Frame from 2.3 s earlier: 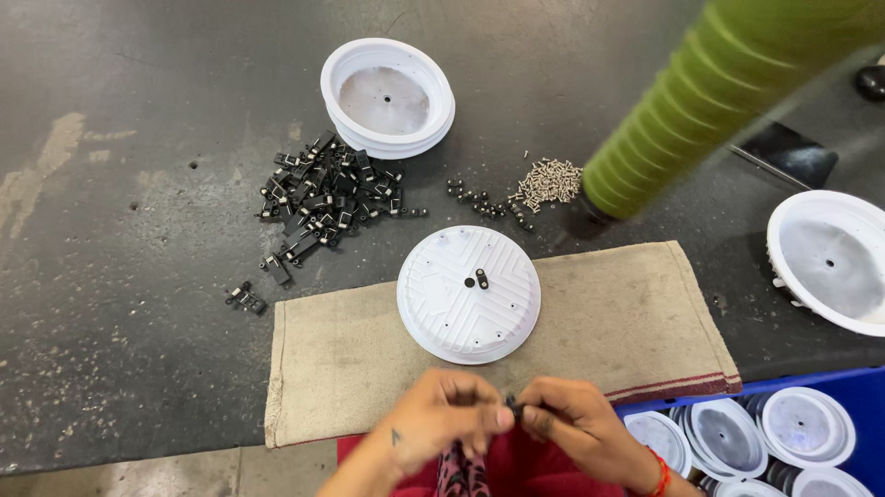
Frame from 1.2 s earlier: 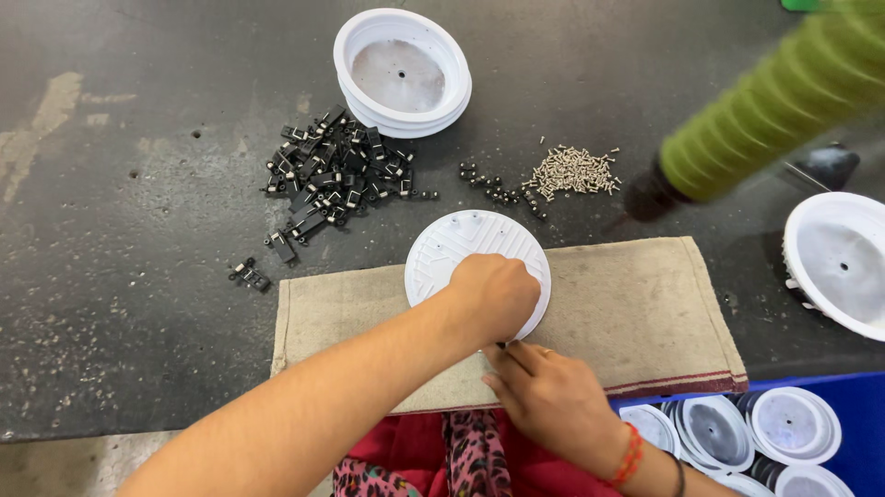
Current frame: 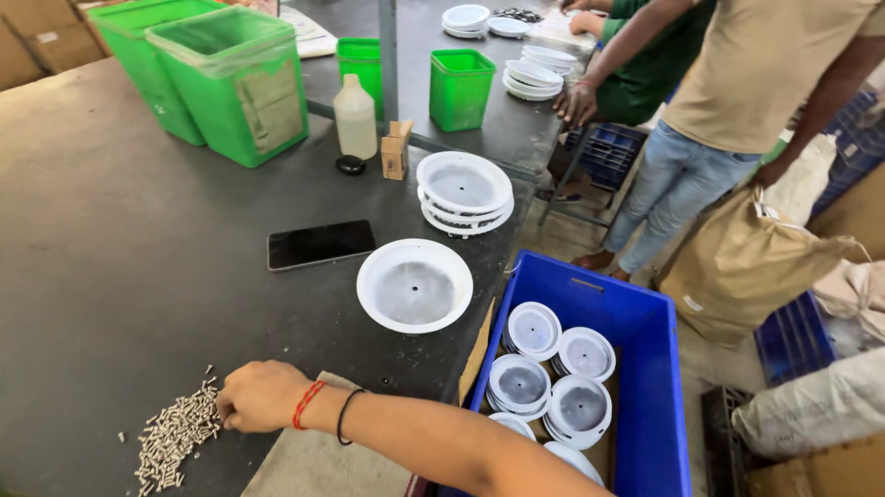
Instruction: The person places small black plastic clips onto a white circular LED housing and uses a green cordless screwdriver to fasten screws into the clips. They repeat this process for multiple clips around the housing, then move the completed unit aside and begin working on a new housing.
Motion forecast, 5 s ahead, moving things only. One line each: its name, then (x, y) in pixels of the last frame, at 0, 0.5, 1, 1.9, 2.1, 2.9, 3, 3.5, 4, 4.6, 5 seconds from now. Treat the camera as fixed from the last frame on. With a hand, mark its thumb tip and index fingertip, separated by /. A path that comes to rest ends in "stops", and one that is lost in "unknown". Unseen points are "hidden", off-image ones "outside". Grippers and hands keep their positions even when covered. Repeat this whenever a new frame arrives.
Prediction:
green electric screwdriver: (42, 478) (42, 478) (42, 478) (42, 478) (42, 478) outside outside outside outside outside outside
right hand: (224, 427)/(222, 424) (232, 430)/(227, 426) (247, 425)/(250, 418) outside outside (336, 328)/(298, 327) (320, 399)/(302, 362) (355, 464)/(360, 425) (363, 464)/(363, 422) (365, 496)/(365, 446) outside/(323, 455)

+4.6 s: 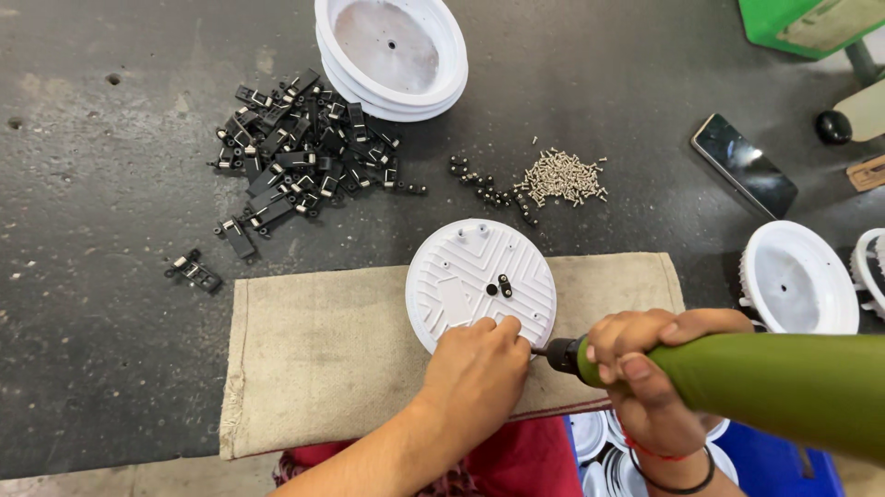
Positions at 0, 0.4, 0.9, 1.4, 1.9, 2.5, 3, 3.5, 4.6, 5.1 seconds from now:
green electric screwdriver: (761, 382) (768, 346) outside outside outside outside outside outside (745, 297) (736, 302)
left hand: (514, 368)/(510, 367) (511, 355)/(502, 350) (489, 335)/(483, 309) (486, 334)/(482, 310) (482, 337)/(478, 314) (441, 341)/(443, 311) (423, 307)/(424, 280) (422, 305)/(423, 279) (500, 340)/(495, 312) (504, 342)/(499, 314)
right hand: (634, 356)/(675, 335) (596, 329)/(639, 302) (805, 334)/(690, 272) (555, 195)/(555, 189) (550, 205)/(554, 202) (480, 341)/(472, 324) (458, 333)/(447, 321) (455, 328)/(449, 314) (633, 303)/(636, 287) (632, 309)/(632, 288)

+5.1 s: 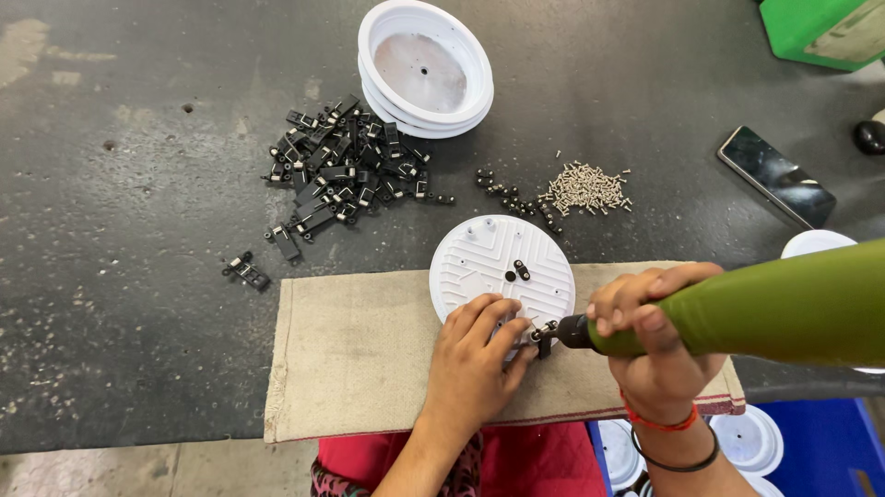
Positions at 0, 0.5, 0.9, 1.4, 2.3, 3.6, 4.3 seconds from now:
white circular LED housing: (502, 279) (502, 279) (502, 279) (520, 326) (545, 364) (495, 302) (495, 302)
green electric screwdriver: (767, 308) (766, 334) (759, 306) (803, 260) (850, 184) (829, 232) (779, 322)
black plastic spring clip: (543, 337) (543, 337) (543, 337) (524, 362) (489, 407) (467, 235) (467, 235)
left hand: (530, 352)/(525, 323) (536, 356)/(532, 328) (535, 354)/(529, 327) (544, 413)/(549, 363) (481, 407)/(492, 382) (438, 230)/(424, 220) (428, 225)/(434, 203)
right hand: (657, 313)/(658, 293) (610, 327)/(634, 315) (602, 316)/(630, 298) (685, 283)/(698, 268) (601, 347)/(594, 295) (741, 239)/(772, 224) (610, 326)/(641, 305)

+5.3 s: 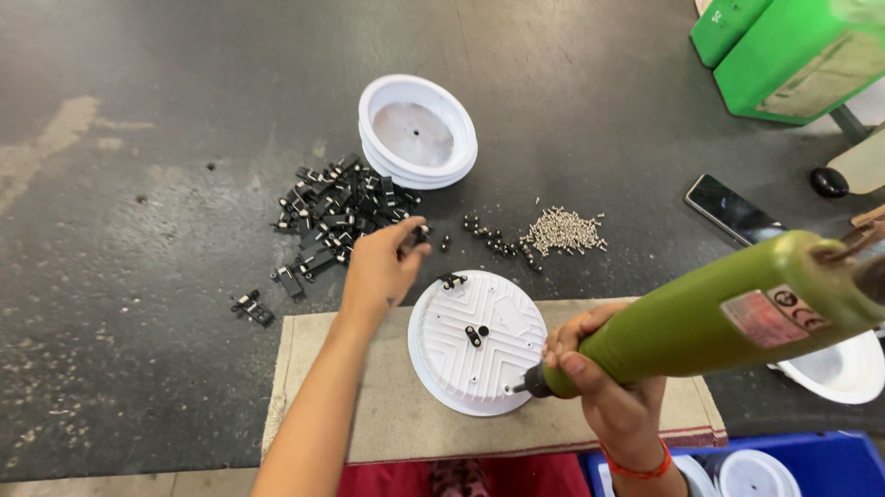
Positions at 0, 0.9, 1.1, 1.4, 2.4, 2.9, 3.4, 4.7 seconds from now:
green electric screwdriver: (705, 318) (812, 261) stops
black plastic spring clip: (418, 236) (488, 414) (496, 413) (497, 414) (494, 436) (505, 408) (493, 397) (500, 388)
left hand: (425, 249)/(421, 221) (474, 418)/(475, 399) (480, 424)/(480, 409) (484, 423)/(484, 403) (473, 423)/(492, 435) (489, 399)/(471, 397) (483, 385)/(478, 359) (498, 390)/(485, 394)
right hand: (572, 359)/(590, 329) (508, 421)/(502, 404) (512, 424)/(511, 409) (513, 420)/(513, 408) (510, 446)/(501, 452) (493, 422)/(502, 420) (479, 414)/(501, 405) (538, 255)/(544, 251)

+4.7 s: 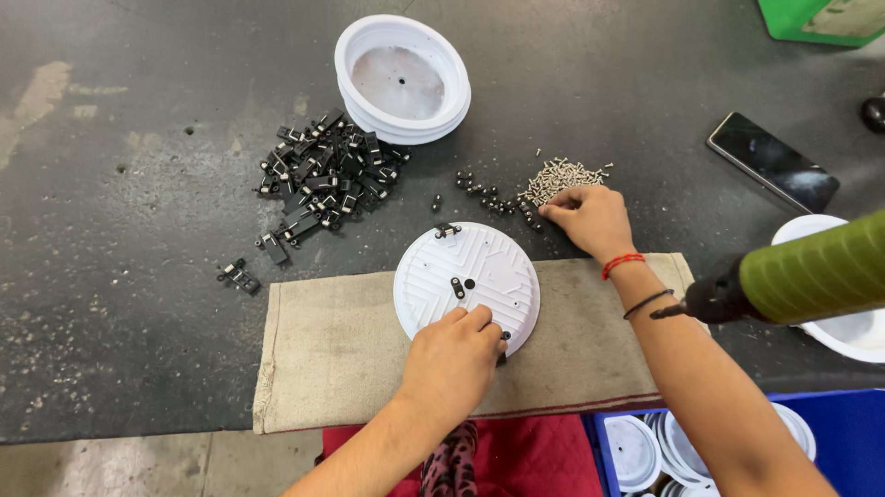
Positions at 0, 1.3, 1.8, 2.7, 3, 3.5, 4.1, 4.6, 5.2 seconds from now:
green electric screwdriver: (816, 272) (816, 272) (795, 225) (754, 288) (753, 289) (759, 313) (747, 272) (806, 219) (849, 200)
black plastic spring clip: (502, 348) (511, 350) (517, 320) (520, 315) (520, 316) hidden hidden (519, 344) (517, 352)
left hand: (500, 350)/(487, 354) (508, 343)/(507, 342) (513, 330)/(510, 332) (513, 331)/(512, 332) (512, 331)/(512, 333) (521, 333)/(518, 336) (525, 333)/(518, 336) (525, 349)/(516, 338) (457, 302)/(447, 290)
right hand: (545, 211)/(553, 207) (536, 338)/(532, 330) (768, 202)/(784, 164) (660, 278)/(692, 252) (657, 279)/(689, 250) (656, 297)/(687, 265) (619, 281)/(639, 255) (731, 293)/(675, 245) (583, 203)/(585, 198)

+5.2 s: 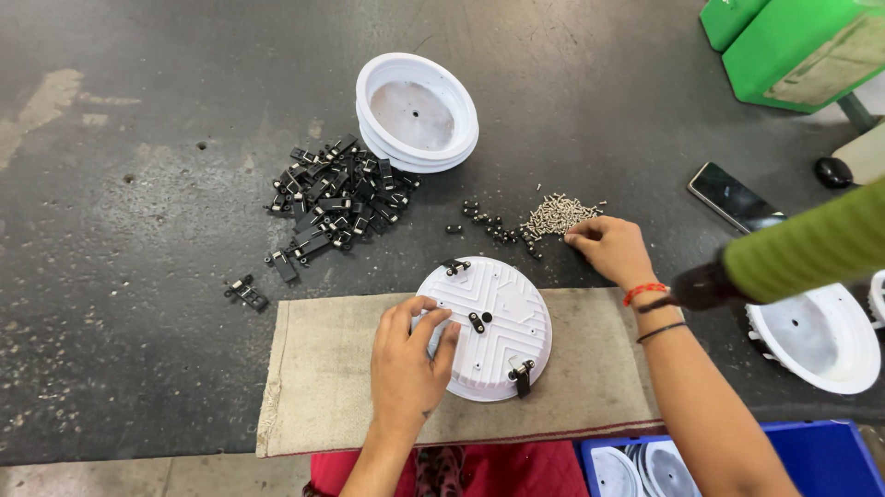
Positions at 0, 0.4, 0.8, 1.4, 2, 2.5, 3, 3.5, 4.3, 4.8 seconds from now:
green electric screwdriver: (809, 246) (809, 246) (809, 246) (809, 246) (809, 246) (771, 144) (776, 373) (765, 376) (774, 383) (766, 350)
left hand: (455, 327)/(445, 314) (456, 330)/(446, 317) (459, 329)/(450, 315) (461, 330)/(452, 315) (463, 331)/(454, 314) (459, 328)/(450, 313) (470, 329)/(458, 315) stops
right hand: (571, 237)/(573, 232) (579, 264)/(589, 264) (582, 281)/(586, 273) (522, 377)/(528, 366) (526, 387)/(528, 378) (756, 163)/(763, 143) (679, 358)/(695, 347) (660, 360)/(682, 344) (625, 369)/(650, 357) (606, 356)/(630, 337)

